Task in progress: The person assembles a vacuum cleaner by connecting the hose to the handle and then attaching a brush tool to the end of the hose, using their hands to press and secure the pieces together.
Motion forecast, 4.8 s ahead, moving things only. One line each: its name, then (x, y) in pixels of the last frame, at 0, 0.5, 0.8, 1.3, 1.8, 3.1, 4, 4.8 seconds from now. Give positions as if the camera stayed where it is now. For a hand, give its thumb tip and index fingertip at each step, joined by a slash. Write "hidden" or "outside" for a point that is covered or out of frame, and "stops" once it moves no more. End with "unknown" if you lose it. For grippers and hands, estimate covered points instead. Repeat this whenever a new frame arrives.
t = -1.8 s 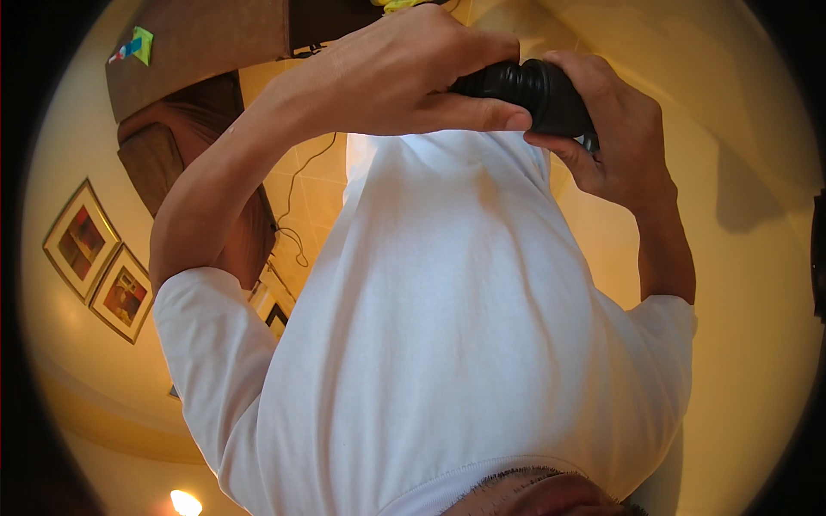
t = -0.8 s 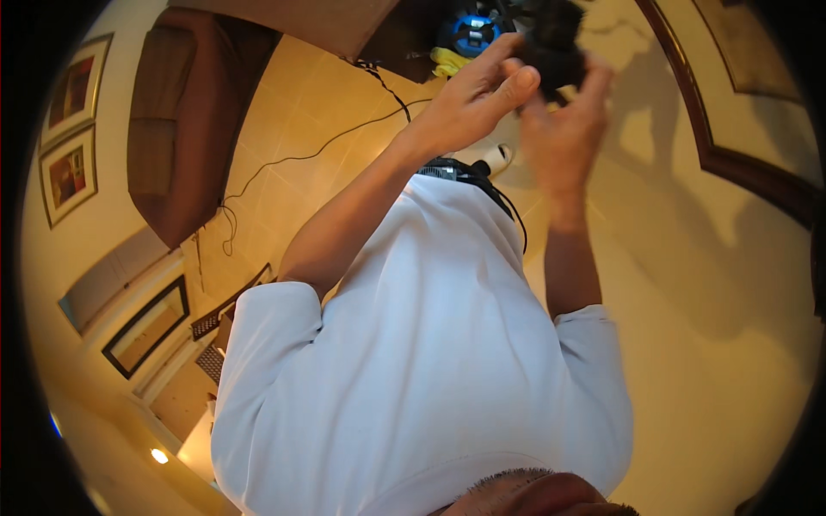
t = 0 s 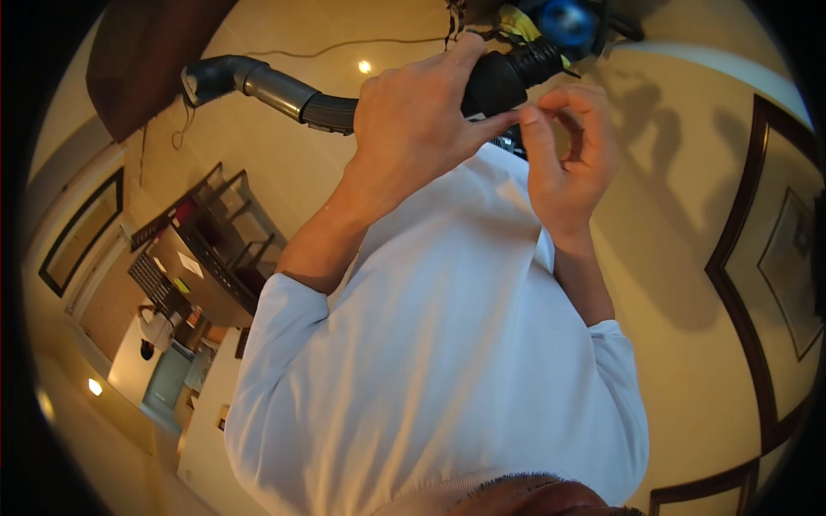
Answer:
black vacuum handle with tube and nozzle: (338, 114) (496, 151) (528, 160) (571, 174) (576, 161) (568, 143) (589, 154) (622, 201)
short black ribbed hose piece: (534, 62) (560, 149) (590, 168) (628, 171) (636, 157) (635, 125) (650, 151) (666, 206)
left hand: (505, 112)/(478, 59) (504, 185)/(502, 108) (553, 206)/(549, 126) (593, 209)/(584, 101) (594, 194)/(582, 72) (637, 139)/(582, 72) (670, 177)/(609, 95) (623, 226)/(643, 166)
right hand: (526, 110)/(541, 97) (545, 168)/(529, 119) (577, 178)/(552, 123) (599, 175)/(594, 134) (615, 170)/(601, 130) (608, 145)/(604, 83) (619, 168)/(623, 110) (637, 219)/(661, 176)

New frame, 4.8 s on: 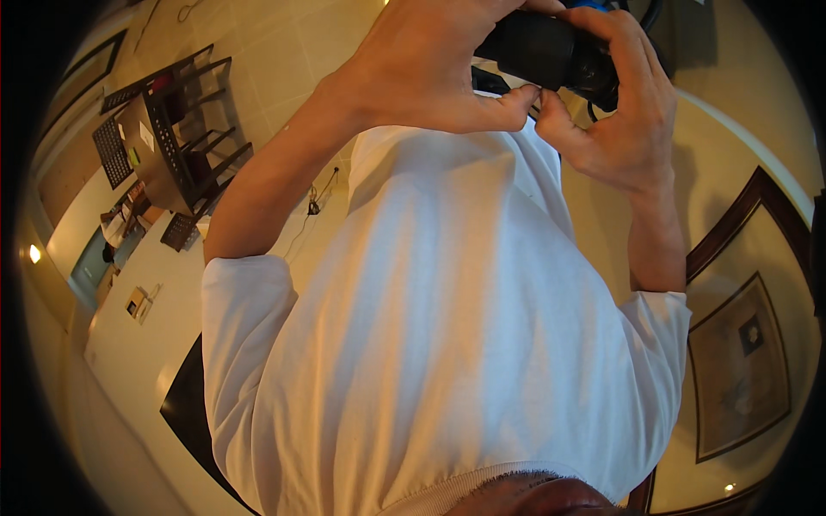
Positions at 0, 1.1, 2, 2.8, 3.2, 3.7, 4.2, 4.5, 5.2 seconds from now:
black vacuum handle with tube and nozzle: (523, 45) (524, 65) (518, 76) (515, 103) (504, 114) (496, 102) (483, 74) (431, 57) outside
short black ribbed hose piece: (592, 71) (592, 78) (587, 90) (582, 117) (568, 130) (554, 114) (557, 82) (585, 82) hidden
left hand: (526, 88)/(553, 4) (517, 95)/(551, 12) (520, 103)/(554, 16) (517, 130)/(546, 43) (500, 144)/(524, 56) (486, 130)/(516, 49) (460, 59)/(481, 2) (390, 75)/(397, 28) outside
right hand: (552, 90)/(577, 15) (561, 97)/(574, 35) (551, 112)/(566, 43) (554, 137)/(564, 64) (573, 139)/(566, 87) (528, 137)/(534, 66) (516, 107)/(511, 50) (550, 94)/(531, 38) outside

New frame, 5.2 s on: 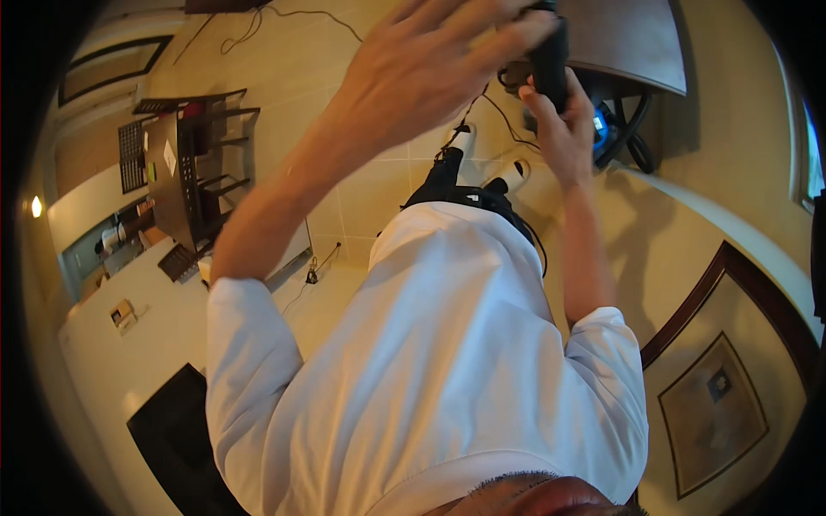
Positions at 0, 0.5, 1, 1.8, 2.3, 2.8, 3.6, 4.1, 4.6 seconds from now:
black vacuum handle with tube and nozzle: (549, 58) (541, 89) (516, 84) (546, 124) (557, 165) (559, 180) (387, 104) (417, 116) (441, 109)
short black ribbed hose piece: hidden hidden hidden (479, 98) (495, 138) (489, 138) (395, 39) (414, 55) (454, 59)
left hand: (502, 63)/(530, 27) (524, 52)/(526, 40) (459, 101)/(469, 76) (503, 137)/(537, 78) (500, 167)/(532, 118) (490, 166)/(513, 112) (424, 113)/(376, 66) (427, 143)/(413, 82) (451, 146)/(437, 77)
right hand: (526, 83)/(532, 77) (518, 97)/(524, 81) (524, 88)/(532, 66) (546, 139)/(551, 115) (565, 174)/(574, 152) (563, 172)/(575, 163) (478, 141)/(478, 98) (457, 105)/(429, 67) (475, 109)/(448, 61)

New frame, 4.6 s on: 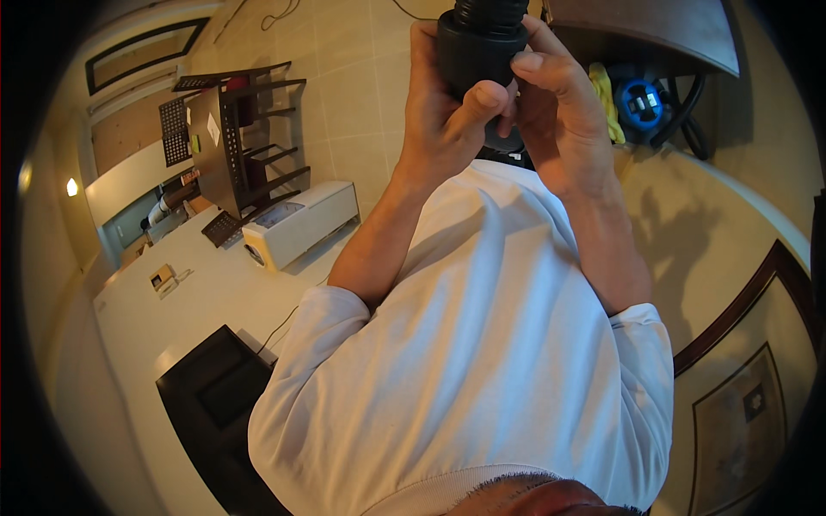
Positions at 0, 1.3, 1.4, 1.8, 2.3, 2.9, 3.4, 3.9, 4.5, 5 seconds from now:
black vacuum handle with tube and nozzle: (480, 62) (519, 58) (523, 61) (518, 61) (529, 67) (557, 92) (567, 91) (567, 119) (641, 122) (670, 92)
short black ribbed hose piece: (490, 10) (545, 18) (549, 20) (535, 12) (540, 8) (564, 27) (545, 33) (586, 39) (674, 45) (676, 56)
left hand: (488, 94)/(475, 31) (550, 82)/(507, 29) (551, 84)/(506, 31) (535, 85)/(477, 11) (570, 114)/(484, 35) (568, 124)/(509, 16) (589, 73)/(566, 25) (624, 96)/(612, 33) (663, 93)/(691, 19) (691, 44)/outside
right hand: (517, 62)/(488, 16) (569, 73)/(538, 3) (565, 71)/(539, 2) (558, 62)/(532, 6) (562, 68)/(523, 35) (580, 92)/(562, 33) (563, 105)/(561, 48) (585, 114)/(578, 47) (700, 97)/(614, 43) (651, 75)/(685, 46)

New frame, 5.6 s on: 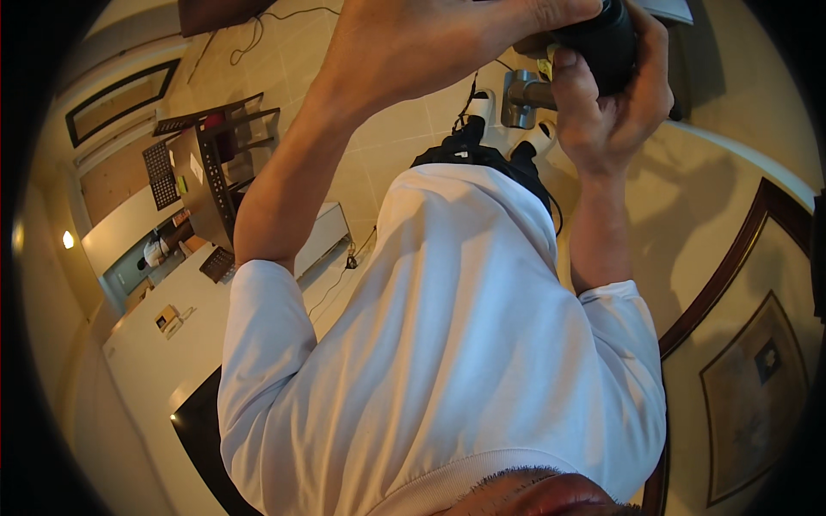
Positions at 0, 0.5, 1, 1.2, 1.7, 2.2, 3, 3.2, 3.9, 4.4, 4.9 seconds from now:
black vacuum handle with tube and nozzle: (600, 58) (605, 70) (617, 73) (619, 72) (614, 68) (576, 109) (561, 121) (551, 117) (506, 131) (619, 72) (622, 93)
short black ribbed hose piece: (581, 15) (591, 30) (607, 30) (611, 31) (553, 3) (496, 103) (480, 107) (477, 103) (463, 128) (332, 5) (451, 38)
left hand: (603, 1)/outside (613, 18)/outside (613, 15)/outside (632, 22)/outside (572, 48)/outside (473, 108)/(521, 67) (471, 128)/(507, 68) (471, 131)/(505, 69) (415, 98)/(434, 78) (374, 22)/outside (474, 72)/(448, 15)
right hand: (571, 44)/outside (570, 53)/(614, 13) (582, 52)/(627, 7) (585, 56)/(624, 12) (572, 61)/(628, 9) (528, 127)/(587, 62) (516, 147)/(548, 76) (511, 136)/(541, 71) (487, 139)/(509, 86) (583, 64)/(631, 39) (588, 90)/(631, 59)

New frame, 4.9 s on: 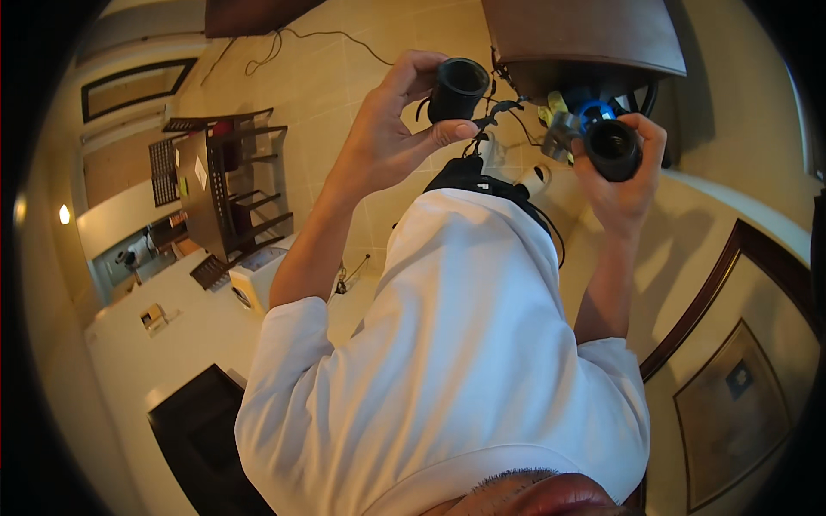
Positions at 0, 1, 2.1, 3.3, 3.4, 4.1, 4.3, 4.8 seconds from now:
black vacuum handle with tube and nozzle: (610, 147) (575, 220) (638, 23) outside stops
short black ribbed hose piece: (457, 90) (193, 27) (454, 46) (523, 27) (524, 25) (554, 61) (532, 71) (507, 21)
left hand: (475, 126)/(457, 68) (191, 32)/(202, 24) (451, 39)/(457, 40) (510, 34)/(511, 20) (510, 33)/(508, 18) (438, 11)/(437, 12) (405, 13)/(403, 13) (381, 22)/(378, 26)
right hand: (579, 143)/(621, 115) (573, 180)/(592, 188) (687, 29)/(692, 31) (529, 40)/(534, 18) (527, 39)/(533, 17) (595, 46)/(545, 38) (562, 55)/(527, 56) (526, 4)/(507, 12)

